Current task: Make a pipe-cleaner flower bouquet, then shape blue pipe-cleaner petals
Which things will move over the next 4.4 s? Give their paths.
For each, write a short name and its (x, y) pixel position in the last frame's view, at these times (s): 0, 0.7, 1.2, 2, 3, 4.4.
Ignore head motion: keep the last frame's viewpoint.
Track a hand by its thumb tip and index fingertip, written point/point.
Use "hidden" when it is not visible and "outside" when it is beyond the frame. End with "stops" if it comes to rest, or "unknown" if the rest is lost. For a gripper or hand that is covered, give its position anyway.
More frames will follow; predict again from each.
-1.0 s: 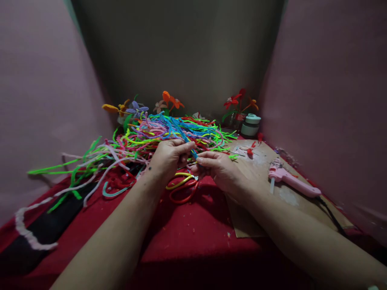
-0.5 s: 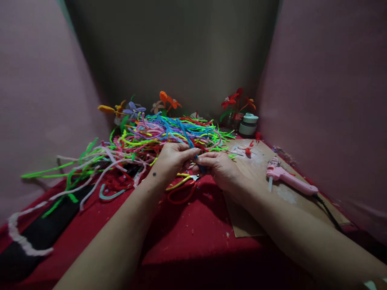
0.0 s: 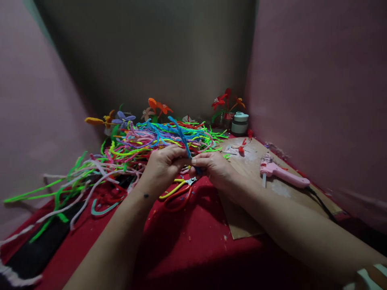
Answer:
blue pipe cleaner: (187, 151) (187, 152) (192, 151) (188, 159) (187, 157) (185, 160)
left hand: (190, 161)/(189, 165) (188, 160)/(184, 166) (155, 139)/(155, 131) (188, 168)/(184, 175) (192, 162)/(184, 169) (184, 157)/(179, 165)
right hand: (191, 162)/(193, 165) (186, 166)/(191, 172) (191, 165)/(192, 168) (189, 170)/(190, 174) (190, 165)/(191, 173) (191, 161)/(186, 164)

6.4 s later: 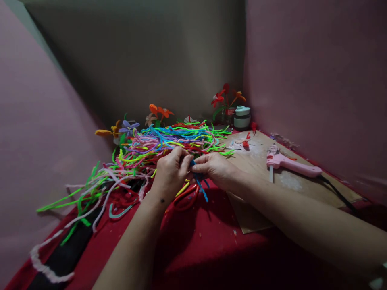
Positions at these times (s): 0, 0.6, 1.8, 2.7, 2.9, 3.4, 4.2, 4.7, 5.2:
blue pipe cleaner: (195, 171) (190, 163) (189, 158) (189, 159) (189, 160) (191, 164) (190, 166) (193, 165) (204, 155)
left hand: (192, 157)/(189, 162) (189, 153)/(186, 159) (192, 160)/(190, 157) (186, 152)/(186, 156) (189, 155)/(188, 159) (190, 157)/(189, 161) (189, 160)/(188, 163) (192, 152)/(192, 154) (199, 168)/(208, 167)
right hand: (189, 171)/(191, 173) (187, 168)/(190, 174) (191, 162)/(184, 164) (188, 162)/(190, 169) (188, 163)/(190, 172) (187, 167)/(191, 173) (186, 170)/(191, 177) (187, 163)/(193, 164) (202, 153)/(205, 152)

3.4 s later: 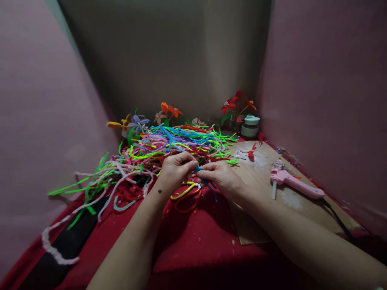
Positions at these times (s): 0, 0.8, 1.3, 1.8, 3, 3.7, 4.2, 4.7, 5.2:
blue pipe cleaner: (199, 170) (197, 172) (201, 171) (212, 162) (208, 165) (205, 168) (205, 165) (211, 162) (208, 164)
left hand: (199, 163)/(197, 167) (196, 166)/(196, 168) (201, 159)/(201, 160) (206, 175)/(215, 175) (204, 171)/(204, 176) (202, 176)/(203, 179) (205, 173)/(202, 178) (204, 170)/(206, 172) (202, 175)/(201, 178)
right hand: (195, 173)/(198, 179) (194, 176)/(197, 182) (195, 169)/(201, 171) (210, 160)/(212, 159) (208, 171)/(208, 166) (207, 175)/(205, 170) (204, 169)/(208, 168) (209, 163)/(212, 162) (207, 167)/(210, 169)

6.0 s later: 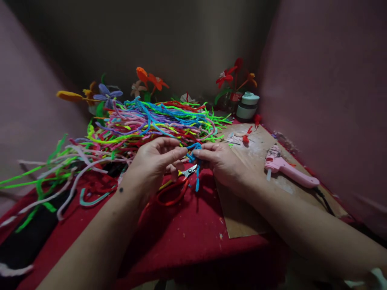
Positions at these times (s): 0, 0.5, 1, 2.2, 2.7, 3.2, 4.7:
blue pipe cleaner: (195, 153) (195, 153) (197, 152) (193, 155) (188, 148) (192, 145) (194, 156)
left hand: (190, 152)/(180, 146) (195, 160)/(189, 157) (196, 167)/(191, 162) (192, 155)/(190, 163) (186, 150)/(185, 155) (192, 154)/(190, 161) (197, 162)/(195, 163)
right hand: (193, 153)/(195, 158) (194, 157)/(197, 161) (197, 151)/(197, 155) (193, 153)/(196, 154) (183, 172)/(186, 174) (198, 147)/(198, 150) (197, 149)/(197, 150)

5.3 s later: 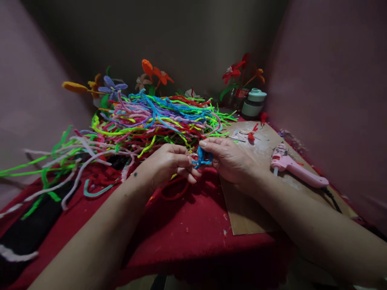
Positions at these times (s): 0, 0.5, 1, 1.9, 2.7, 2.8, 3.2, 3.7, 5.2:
blue pipe cleaner: (201, 157) (201, 158) (204, 154) (196, 150) (192, 156) (191, 157) (192, 157) (193, 159) (199, 148)
left hand: (195, 166)/(193, 165) (188, 163)/(189, 164) (202, 161)/(201, 161) (199, 151)/(194, 146) (192, 152)/(190, 154) (191, 152)/(189, 154) (195, 154)/(191, 158) (195, 156)/(191, 160) (197, 146)/(196, 149)
right hand: (199, 143)/(203, 150) (198, 143)/(204, 150) (200, 142)/(206, 147) (198, 156)/(201, 161) (193, 162)/(192, 170) (192, 163)/(192, 171) (194, 163)/(192, 172) (191, 164)/(194, 173) (196, 155)/(208, 165)

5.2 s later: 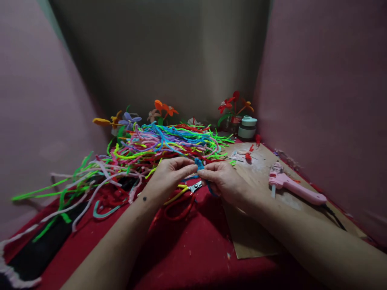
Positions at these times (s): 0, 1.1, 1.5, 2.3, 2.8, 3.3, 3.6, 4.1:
blue pipe cleaner: (200, 168) (198, 173) (194, 178) (198, 176) (195, 177) (196, 176) stops
left hand: (199, 166)/(198, 169) (199, 175)/(200, 174) (198, 169)/(193, 175) (200, 173)/(194, 181) (200, 172)/(193, 177) (199, 170)/(196, 177) (199, 170)/(194, 177) (197, 167)/(197, 173)
right hand: (198, 173)/(208, 183) (195, 184)/(204, 192) (197, 176)/(200, 183) (203, 184)/(202, 187) (198, 179)/(198, 183) (196, 180)/(200, 185) (193, 180)/(201, 189) (193, 179)/(200, 189)

